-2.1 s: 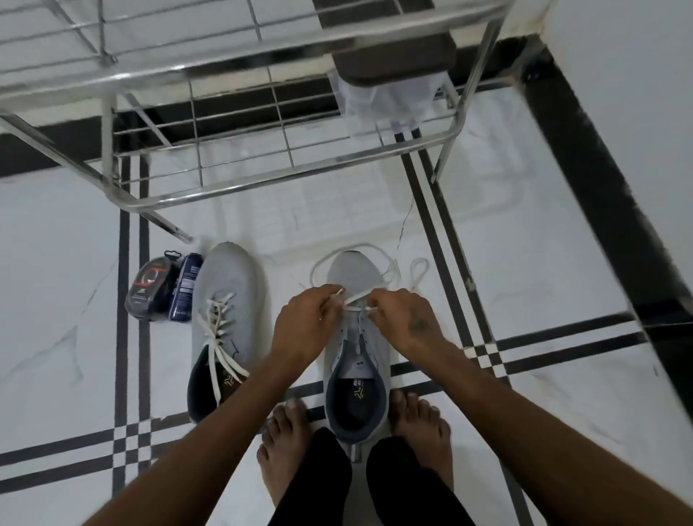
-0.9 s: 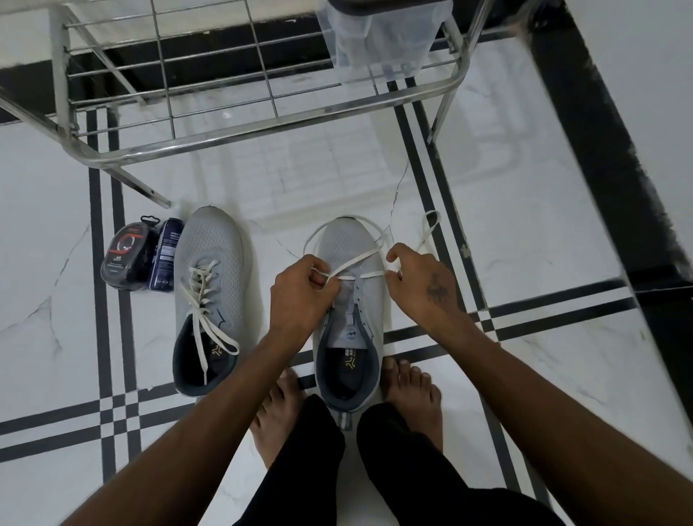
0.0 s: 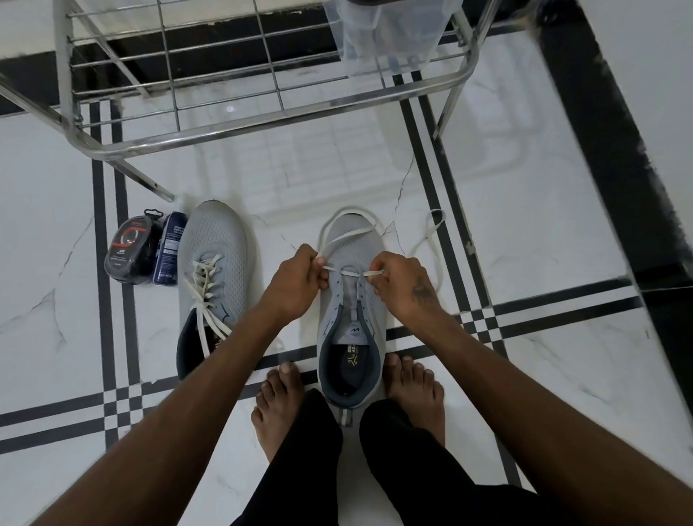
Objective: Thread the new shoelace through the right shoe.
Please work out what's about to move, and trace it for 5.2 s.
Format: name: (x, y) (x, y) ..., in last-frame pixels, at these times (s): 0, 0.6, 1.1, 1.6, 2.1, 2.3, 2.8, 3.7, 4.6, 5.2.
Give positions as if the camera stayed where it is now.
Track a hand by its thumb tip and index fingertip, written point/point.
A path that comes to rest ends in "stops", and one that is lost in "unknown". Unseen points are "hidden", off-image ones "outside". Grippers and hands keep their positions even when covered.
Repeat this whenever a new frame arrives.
white shoelace: (353, 271) (355, 270) (353, 271) (333, 266) (348, 273) (342, 273) (342, 298) hidden (341, 288) (332, 275)
left hand: (322, 256)/(321, 270) (326, 257)/(319, 269) (325, 265)/(317, 276) (266, 267)/(262, 252) (322, 270)/(311, 280) (310, 264)/(300, 271) (284, 186)/(273, 187) unknown
right hand: (370, 272)/(373, 277) (384, 271)/(381, 275) (375, 280)/(378, 274) (356, 244)/(366, 262) (367, 244)/(363, 249) (381, 255)/(380, 260) (407, 187)/(395, 198) unknown

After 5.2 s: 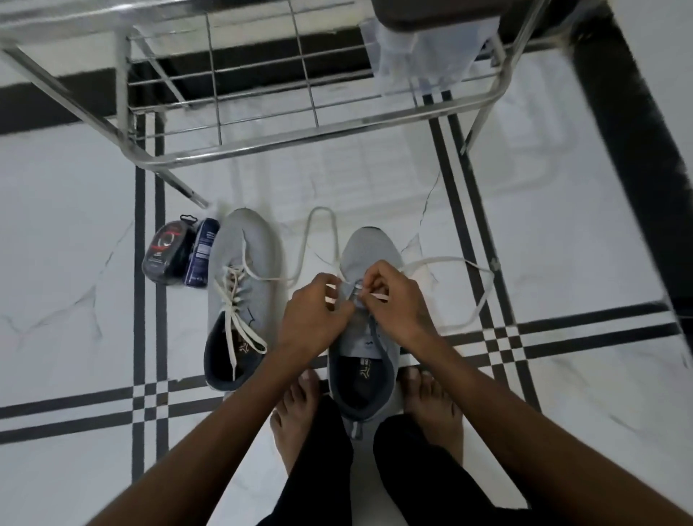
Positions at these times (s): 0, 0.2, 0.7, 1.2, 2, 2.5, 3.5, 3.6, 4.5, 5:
white shoelace: (355, 285) (355, 284) (354, 285) (361, 284) (362, 287) (356, 289) (341, 289) (337, 290) (341, 278) (340, 269)
gray sneaker: (365, 323) (365, 323) (368, 323) (373, 321) (379, 323) (376, 324) (378, 321) (377, 321) (381, 307) (382, 307)
left hand: (356, 296)/(344, 287) (350, 294)/(344, 287) (348, 296)/(351, 283) (347, 288)/(345, 292) (336, 272)/(336, 281) (332, 301)/(348, 270) (292, 297)/(297, 291) (268, 299)/(270, 296) (304, 275)/(304, 256) (333, 251)/(323, 275)
right hand: (363, 293)/(367, 287) (364, 289)/(375, 285) (363, 294)/(377, 286) (370, 296)/(377, 284) (369, 320)/(373, 301) (369, 317)/(377, 315) (370, 313)/(382, 303) (369, 314)/(382, 303) (374, 299)/(382, 287) (384, 318)/(383, 280)

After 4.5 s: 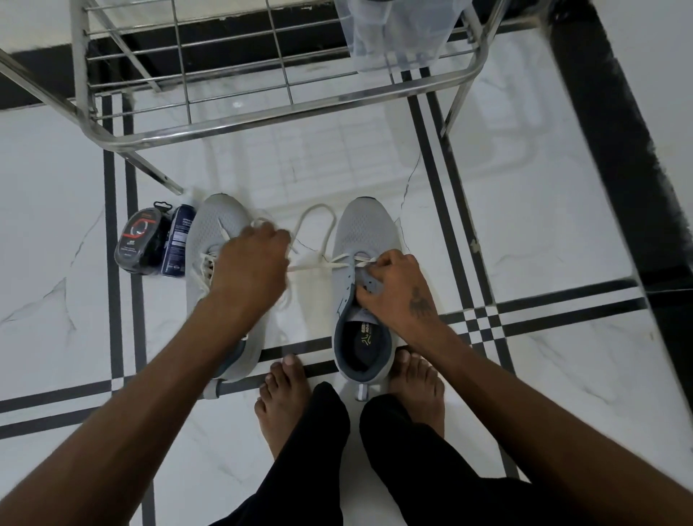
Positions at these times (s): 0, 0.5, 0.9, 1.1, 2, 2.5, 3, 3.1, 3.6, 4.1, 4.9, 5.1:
white shoelace: (323, 262) (321, 253) (309, 255) (295, 227) (343, 255) (349, 264) (297, 254) (296, 253) (289, 254) (290, 260) (350, 272) (360, 273)
gray sneaker: (364, 291) (364, 291) (362, 294) (361, 294) (361, 294) (360, 293) (363, 294) (363, 294) (360, 292) (358, 295) (351, 301) (344, 304)
left hand: (285, 261)/(284, 242) (312, 235)/(304, 260) (316, 214)/(292, 239) (291, 154)/(306, 180) (353, 261)/(358, 221) (360, 270)/(354, 268) (370, 268)/(365, 265) (369, 271)/(367, 267) (359, 260)/(362, 257) (364, 264)/(360, 262) (339, 286)/(325, 248) (335, 286)/(314, 247)
right hand: (356, 283)/(365, 272) (366, 302)/(365, 264) (329, 268)/(334, 248) (283, 262)/(288, 232) (354, 255)/(362, 247) (357, 285)/(364, 280) (387, 279)/(372, 265) (388, 281)/(369, 266) (390, 286)/(371, 267) (388, 282)/(367, 267) (399, 256)/(398, 257) (487, 259)/(492, 257)

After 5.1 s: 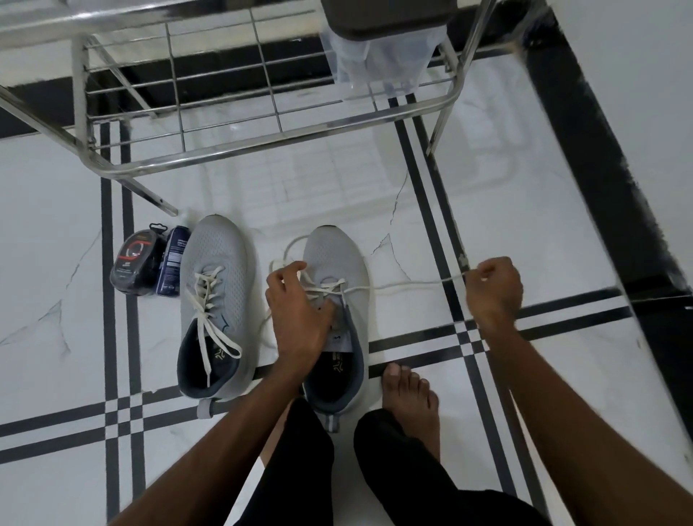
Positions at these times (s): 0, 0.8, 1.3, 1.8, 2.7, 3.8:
white shoelace: (352, 289) (363, 290) (361, 288) (373, 264) (326, 281) (332, 296)
left hand: (328, 302)/(306, 264) (331, 296)/(300, 258) (343, 291)/(313, 260) (359, 279)/(370, 293) (326, 279)/(310, 280) (314, 304)/(318, 302)
right hand: (474, 272)/(479, 270) (374, 301)/(371, 276) (394, 302)/(396, 312) (390, 219)/(388, 194) (330, 293)/(316, 276) (326, 302)/(330, 291)

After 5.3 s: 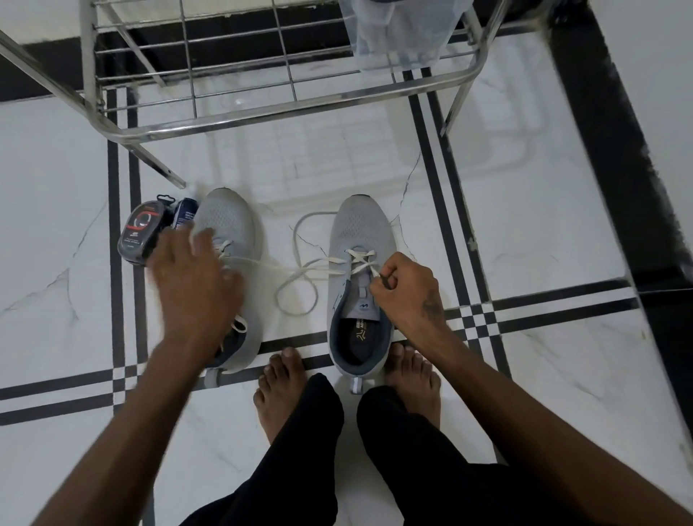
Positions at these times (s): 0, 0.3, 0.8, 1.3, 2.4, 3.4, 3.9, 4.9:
white shoelace: (319, 267) (339, 272) (331, 273) (280, 225) (353, 262) (365, 270) stops
left hand: (229, 273)/(212, 242) (330, 275)/(325, 275) (331, 279)/(317, 265) (295, 177)/(302, 150) (347, 264)/(349, 262) (370, 274)/(363, 273) (369, 267)/(369, 267) (368, 268)/(365, 266)
right hand: (376, 277)/(383, 281) (378, 277)/(385, 281) (372, 280)/(379, 286) (297, 254)/(292, 255) (361, 256)/(371, 260) (380, 285)/(376, 276) stops

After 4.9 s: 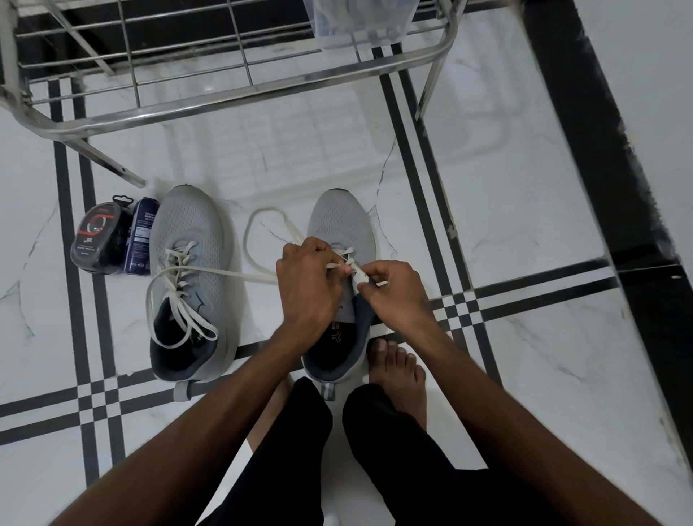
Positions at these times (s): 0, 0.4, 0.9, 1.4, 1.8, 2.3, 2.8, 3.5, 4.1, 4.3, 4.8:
white shoelace: (340, 261) (341, 262) (336, 262) (332, 255) (323, 260) (353, 272) (339, 250) (330, 259) (310, 253) stops
gray sneaker: (342, 286) (341, 287) (337, 278) (331, 275) (325, 279) stops
left hand: (344, 264)/(342, 261) (344, 264)/(342, 262) (337, 271)/(321, 233) (310, 285)/(298, 250) (296, 278)/(279, 252) (344, 274)/(348, 263) (342, 276)/(338, 269) (297, 241)/(303, 255) (316, 278)/(304, 269) (295, 280)/(306, 269) (304, 277)/(314, 266)
right hand: (362, 281)/(354, 272) (362, 279)/(352, 272) (362, 253)/(357, 263) (452, 261)/(470, 242) (440, 271)/(434, 270) (359, 277)/(359, 257) (346, 228)/(341, 218) (391, 238)/(389, 232) (317, 257)/(309, 251) (313, 267)/(305, 266) (312, 268)/(320, 255)

